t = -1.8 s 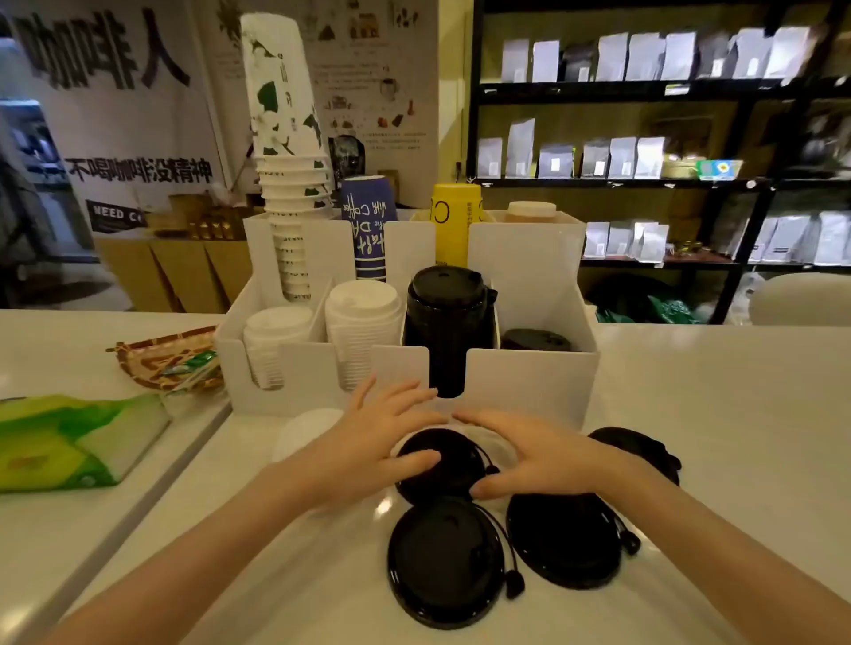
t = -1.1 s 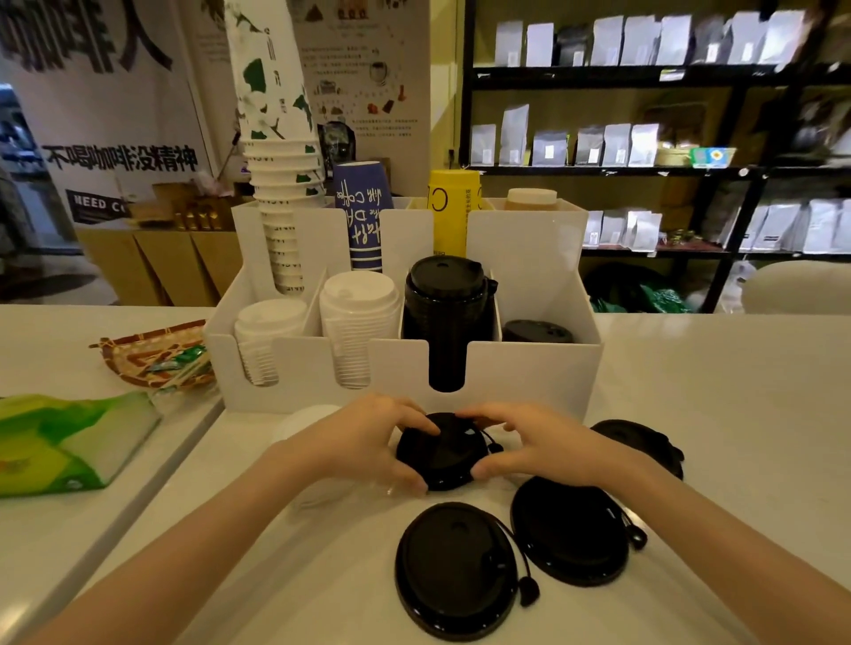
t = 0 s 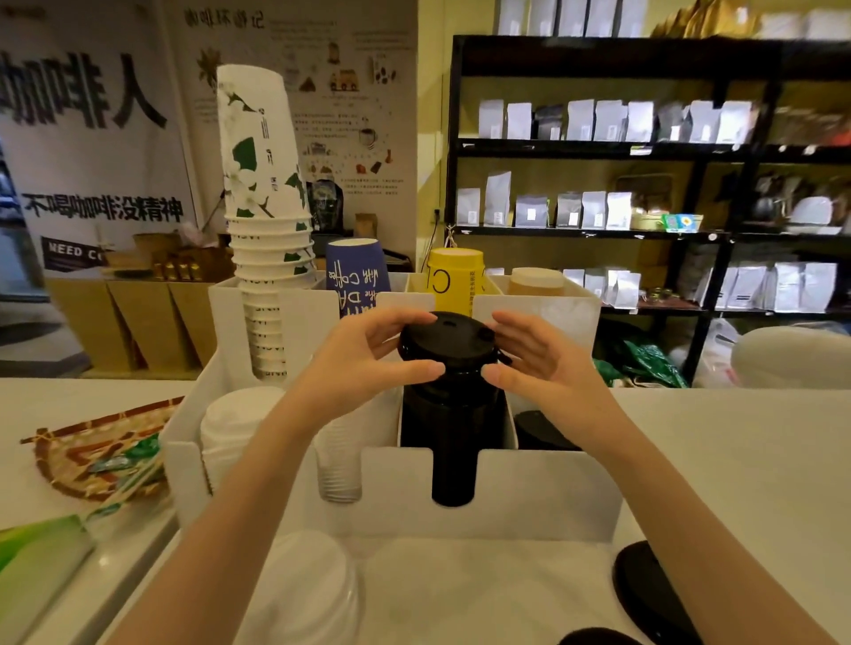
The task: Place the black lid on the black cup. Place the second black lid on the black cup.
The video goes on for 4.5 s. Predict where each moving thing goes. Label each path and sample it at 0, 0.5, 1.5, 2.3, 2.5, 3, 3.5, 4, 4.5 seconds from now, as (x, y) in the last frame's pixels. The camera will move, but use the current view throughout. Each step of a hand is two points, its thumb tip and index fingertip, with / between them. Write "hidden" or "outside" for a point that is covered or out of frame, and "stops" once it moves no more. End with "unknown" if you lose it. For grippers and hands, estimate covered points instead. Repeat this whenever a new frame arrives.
black plastic cup lid: (448, 340) (451, 358) (452, 361) (455, 362) (454, 361) (456, 363) (457, 364) stops
black plastic cup lid: (658, 593) (658, 593) (658, 593) (658, 593) (658, 593) (658, 593) (658, 593) (658, 593) (689, 602)
left hand: (439, 371)/(442, 318) (446, 378)/(451, 341) (463, 380)/(466, 341) (471, 379)/(462, 335) (465, 372)/(459, 328) (481, 379)/(450, 334) (474, 383)/(444, 344) (511, 421)/(484, 361) (707, 615)/(690, 549)
right hand: (482, 373)/(485, 312) (477, 374)/(483, 325) (467, 382)/(476, 333) (484, 374)/(468, 326) (492, 369)/(472, 327) (498, 360)/(473, 339) (506, 370)/(489, 329) (661, 561)/(657, 478) outside/(683, 562)

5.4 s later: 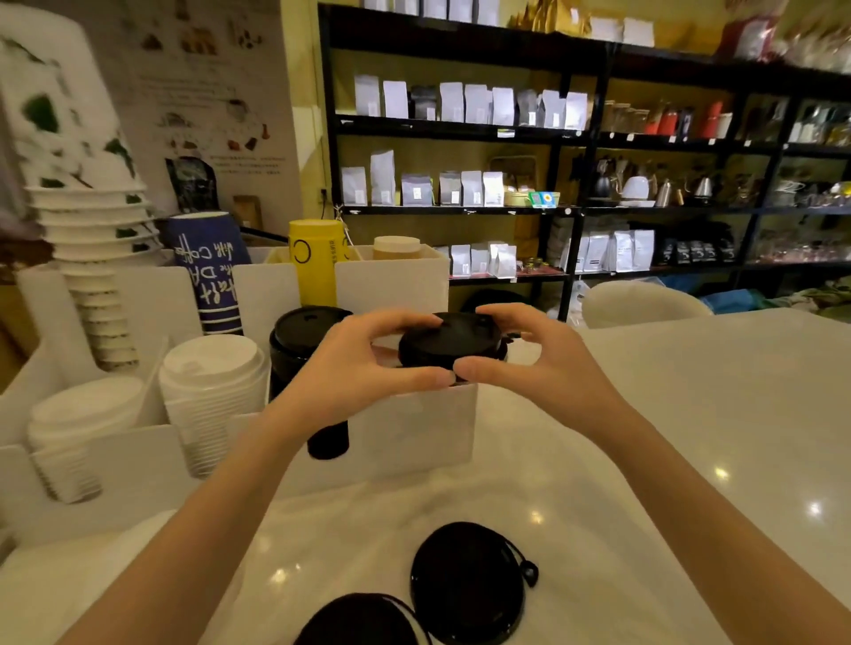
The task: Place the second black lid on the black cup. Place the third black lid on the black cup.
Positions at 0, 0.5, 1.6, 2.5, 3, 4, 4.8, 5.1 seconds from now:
black plastic cup lid: (452, 340) (328, 284) (314, 324) (314, 330) (314, 330) hidden hidden hidden
black plastic cup lid: (467, 582) (467, 582) (467, 582) (467, 582) (464, 558) (384, 359) (314, 312) (316, 319)
left hand: (460, 379)/(454, 316) (329, 310)/(322, 266) (311, 353)/(315, 307) (335, 367)/(324, 306) (484, 624)/(465, 505) (382, 405)/(377, 299) (330, 331)/(311, 288) (332, 335)/(313, 296)
right hand: (457, 359)/(470, 301) (353, 281)/(354, 258) (363, 311)/(346, 318) (440, 584)/(428, 463) (490, 630)/(463, 541) (389, 392)/(386, 311) (348, 312)/(335, 282) (353, 315)/(341, 291)

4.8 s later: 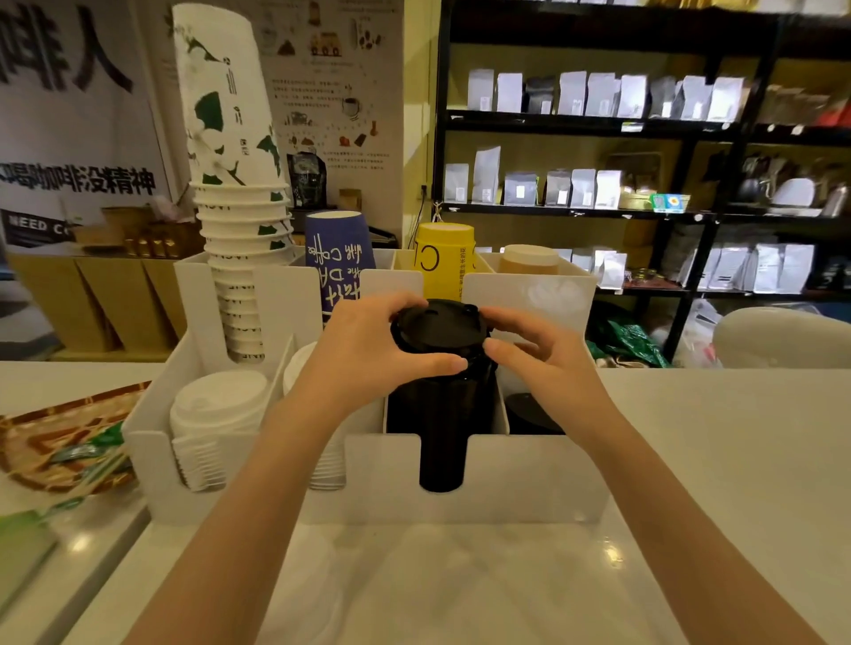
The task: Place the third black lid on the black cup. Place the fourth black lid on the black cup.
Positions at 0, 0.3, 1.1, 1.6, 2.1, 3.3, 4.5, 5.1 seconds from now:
black plastic cup lid: (440, 328) (442, 336) (443, 341) (439, 339) (447, 345) (447, 345) hidden hidden
black plastic cup lid: outside outside outside outside outside outside (439, 310) (446, 335)
left hand: (467, 358)/(445, 305) (468, 364)/(445, 312) (459, 370)/(452, 314) (453, 370)/(451, 314) (449, 386)/(442, 320) outside/(499, 639) (468, 342)/(444, 281) (473, 365)/(447, 305)
right hand: (484, 336)/(474, 300) (489, 340)/(476, 310) (484, 333)/(478, 320) (481, 343)/(476, 326) outside/(490, 502) outside/(462, 644) (484, 319)/(480, 285) (498, 324)/(489, 352)

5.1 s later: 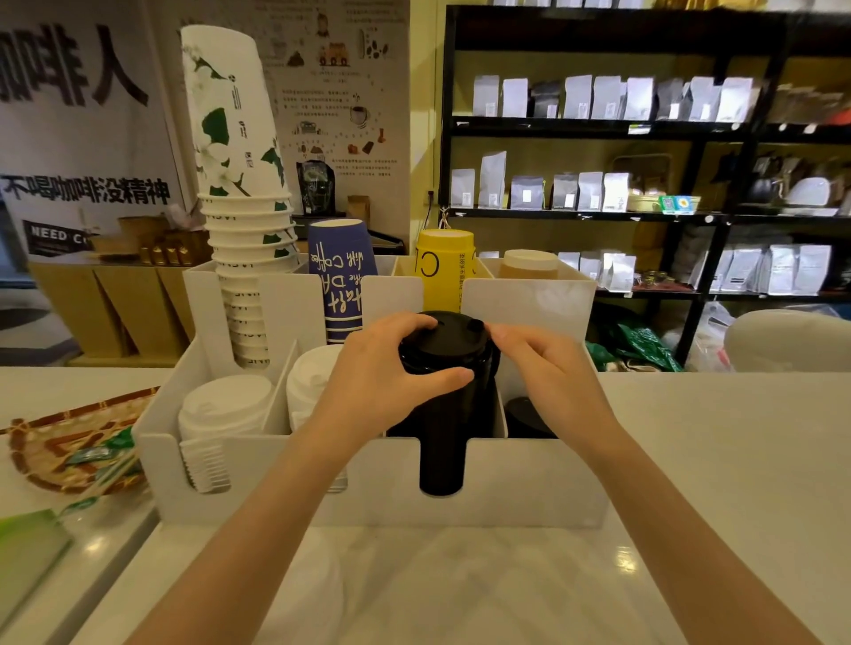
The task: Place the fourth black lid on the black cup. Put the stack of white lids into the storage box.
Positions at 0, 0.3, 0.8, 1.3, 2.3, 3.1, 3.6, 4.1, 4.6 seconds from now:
stack of white lids: (295, 589) (295, 589) (295, 589) (295, 589) (275, 611) (203, 377) (221, 370) (227, 386) (225, 391)
left hand: (471, 369)/(445, 310) (474, 370)/(446, 312) (472, 375)/(425, 300) (294, 394)/(337, 330) outside/(267, 539) (198, 436)/(185, 326) (213, 398)/(195, 338) (221, 417)/(208, 361) (191, 441)/(207, 362)
right hand: (495, 329)/(488, 356) (489, 329)/(465, 346) (470, 334)/(474, 297) (319, 474)/(340, 396) outside/(268, 544) (223, 332)/(213, 308) (230, 337)/(221, 329) (245, 358)/(232, 353) (236, 362)/(244, 361)

